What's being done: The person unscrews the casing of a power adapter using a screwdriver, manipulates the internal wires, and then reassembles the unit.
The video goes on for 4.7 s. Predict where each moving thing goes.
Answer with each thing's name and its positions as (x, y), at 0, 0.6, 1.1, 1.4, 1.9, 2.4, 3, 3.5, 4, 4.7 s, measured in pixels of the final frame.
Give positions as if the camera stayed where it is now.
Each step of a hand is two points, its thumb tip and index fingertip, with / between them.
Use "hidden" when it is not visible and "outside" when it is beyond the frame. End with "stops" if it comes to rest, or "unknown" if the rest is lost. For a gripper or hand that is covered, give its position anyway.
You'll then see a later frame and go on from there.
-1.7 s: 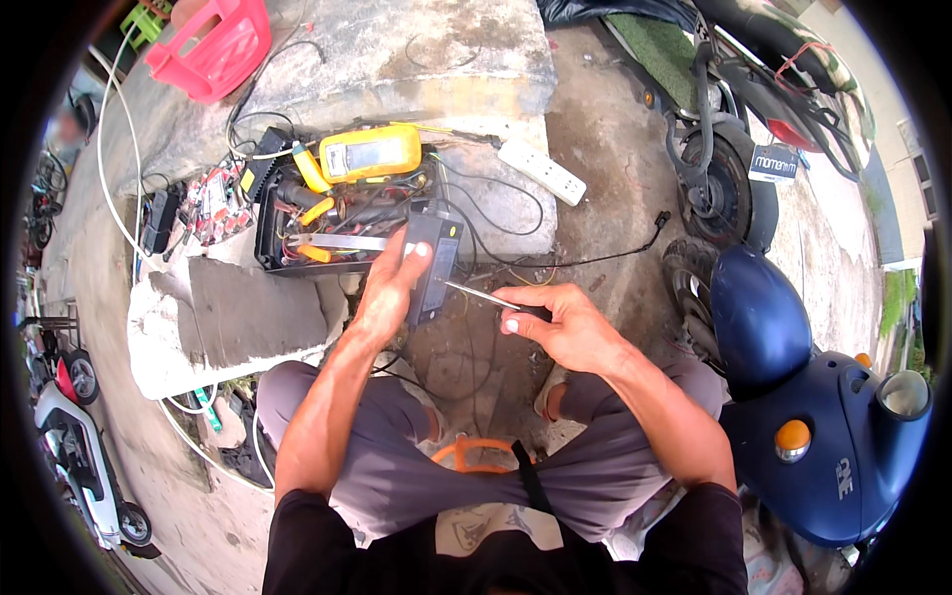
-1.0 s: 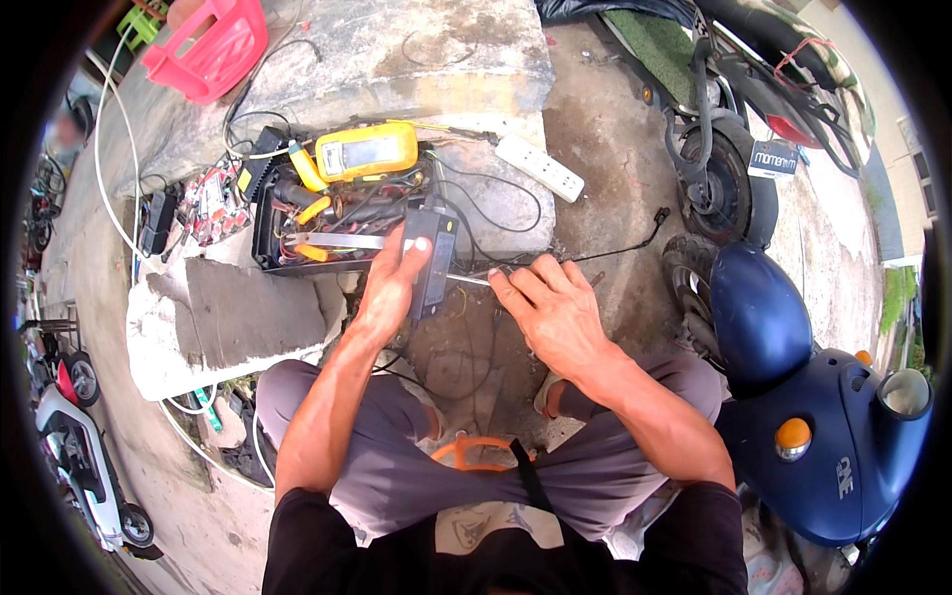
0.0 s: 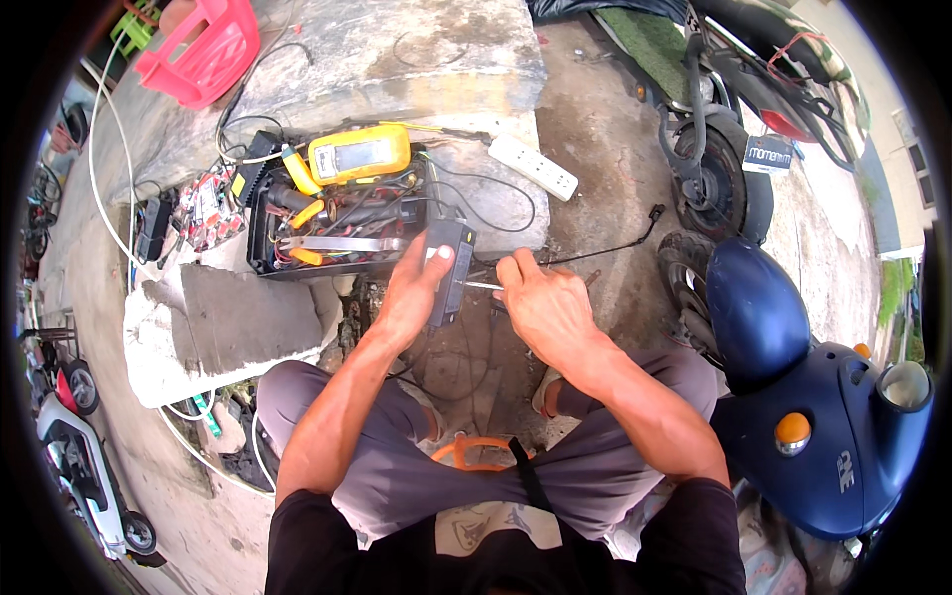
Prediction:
black power adapter: (448, 272) (456, 271) (462, 272) (456, 270) (449, 269) (479, 294) (479, 278) (474, 284) (455, 270) (473, 272)
black-handled screwdriver: (518, 290) (535, 289) (531, 288) (529, 284) (532, 243) (553, 139) (565, 127) (553, 295) (557, 229) (517, 309)
left hand: (446, 246)/(441, 231) (452, 246)/(444, 235) (453, 248)/(456, 237) (450, 242)/(457, 234) (437, 239)/(444, 235) (472, 266)/(477, 255) (453, 250)/(465, 252) (456, 259)/(454, 238) (435, 247)/(436, 230) (457, 300)/(464, 232)
right hand: (516, 293)/(517, 285) (497, 288)/(504, 279) (481, 287)/(492, 281) (487, 280)/(493, 274) (501, 237)/(508, 231) (536, 136)/(540, 136) (574, 100)/(566, 115) (550, 271)/(525, 264) (563, 211)/(545, 224) (522, 222)/(504, 262)

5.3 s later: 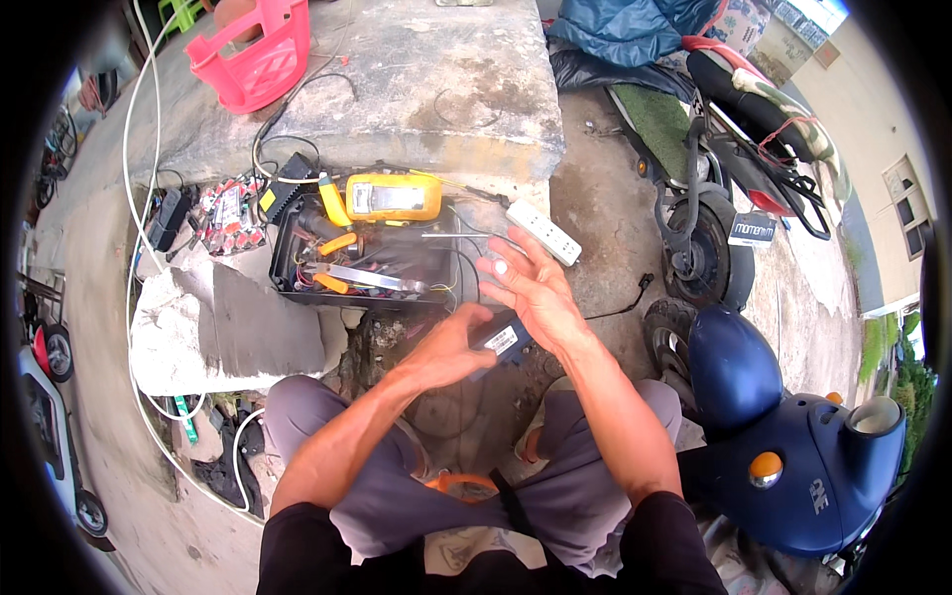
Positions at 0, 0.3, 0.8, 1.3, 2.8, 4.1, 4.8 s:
black power adapter: (500, 342) (495, 302) (520, 293) (522, 285) (515, 290) (511, 297) (501, 323)
black-handled screwdriver: (470, 235) (406, 230) stops
left hand: (487, 354)/(483, 316) (478, 324)/(481, 288) (499, 326)/(506, 272) (488, 310)/(501, 264) (475, 310)/(496, 264) (500, 322)/(504, 273) (487, 353)/(504, 306)
right hand: (510, 255)/(509, 235) (542, 277)/(547, 262) (556, 286)/(565, 263) (556, 294)/(562, 271) (547, 302)/(553, 277) (542, 298)/(555, 272) (529, 305)/(535, 277)

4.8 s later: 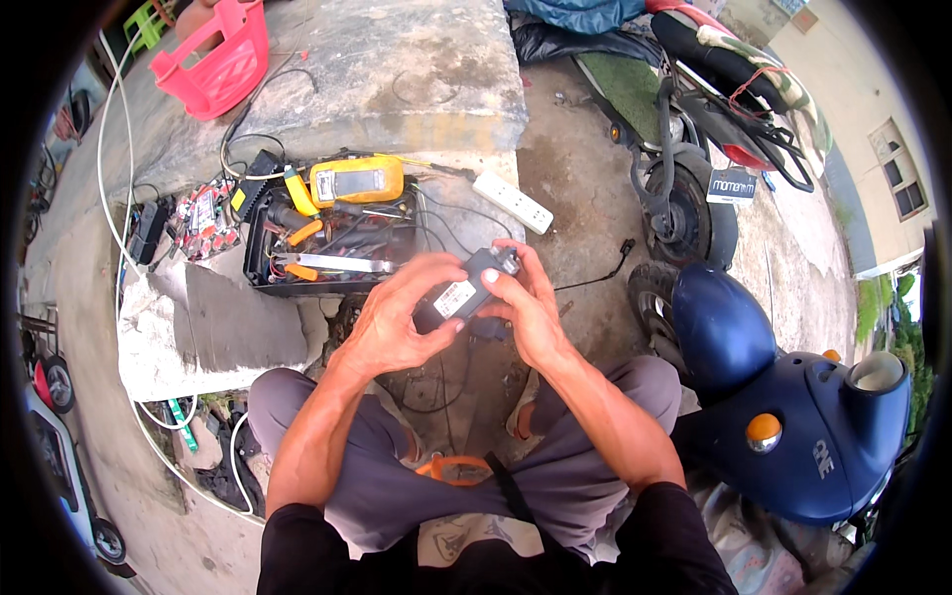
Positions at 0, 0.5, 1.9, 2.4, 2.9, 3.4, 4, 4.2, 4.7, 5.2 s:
black power adapter: (463, 293) (475, 292) (482, 308) (478, 314) (478, 316) (484, 315) (492, 307) (492, 307) (489, 292) (480, 291)
left hand: (452, 325)/(461, 275) (468, 334)/(467, 280) (480, 339)/(476, 290) (461, 297)/(473, 289) (460, 301)/(464, 300) (462, 302)/(461, 303) (454, 314)/(451, 316) (454, 311)/(450, 315) (469, 300)/(465, 259) (478, 314)/(465, 293)
right hand: (489, 272)/(497, 244) (487, 259)/(492, 247) (490, 256)/(491, 255) (483, 261)/(488, 255) (479, 264)/(480, 260) (491, 258)/(482, 263) (505, 250)/(495, 253) (506, 249)/(489, 252) (517, 242)/(511, 235) (479, 288)/(482, 264)

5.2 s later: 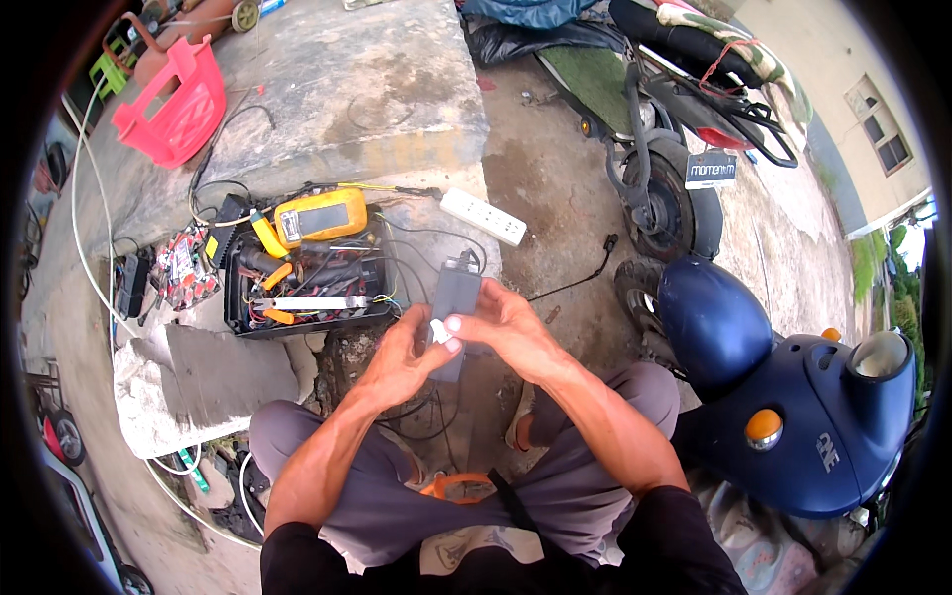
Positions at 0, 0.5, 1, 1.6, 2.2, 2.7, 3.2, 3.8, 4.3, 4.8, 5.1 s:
black power adapter: (452, 320) (460, 343) (464, 346) (464, 315) (465, 298) (468, 305) (458, 314) (457, 308) (448, 322) (464, 321) (461, 324)
left hand: (453, 344)/(440, 321) (462, 380)/(450, 338) (461, 383)/(456, 344) (454, 349)/(462, 337) (455, 346)/(448, 338) (449, 360)/(437, 336) (446, 366)/(431, 348) (462, 359)/(428, 336) (462, 352)/(429, 329) (476, 369)/(430, 326) (469, 362)/(430, 294)
right hand: (448, 321)/(452, 291) (459, 353)/(458, 308) (462, 347)/(461, 308) (453, 303)/(471, 292) (481, 278)/(457, 279) (506, 265)/(454, 276) (488, 272)/(436, 288) (483, 274)/(440, 288) (440, 313)/(435, 289) (488, 282)/(446, 291) (492, 273)/(438, 287)

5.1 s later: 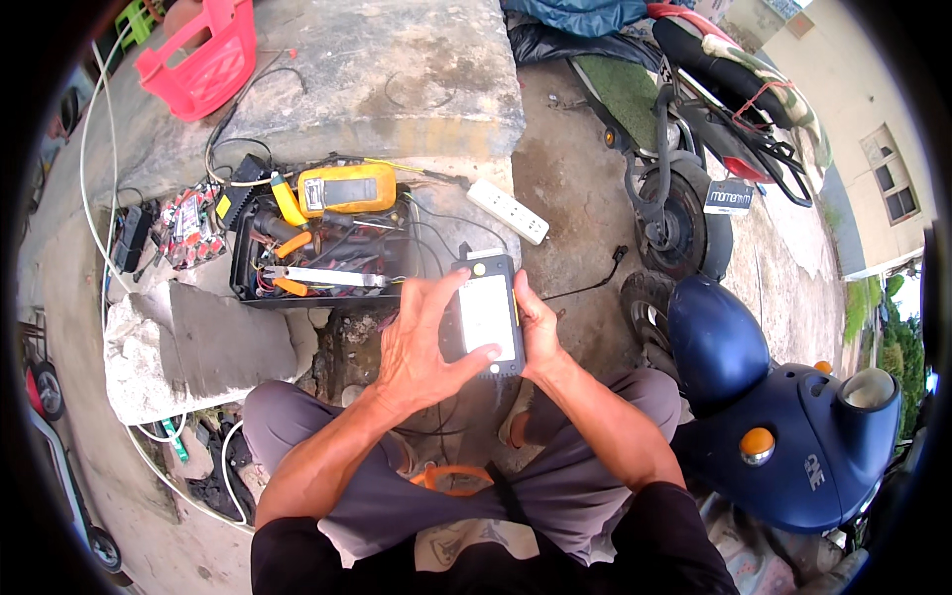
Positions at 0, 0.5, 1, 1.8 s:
black power adapter: (488, 314) (484, 325) (479, 341) (478, 344)
left hand: (492, 353)/(462, 281) (487, 345)/(466, 288) (447, 318)/(430, 280) (446, 322)/(430, 287)
right hand: (523, 267)/(466, 275) (511, 280)/(460, 292) (490, 295)/(452, 322) (485, 300)/(449, 325)

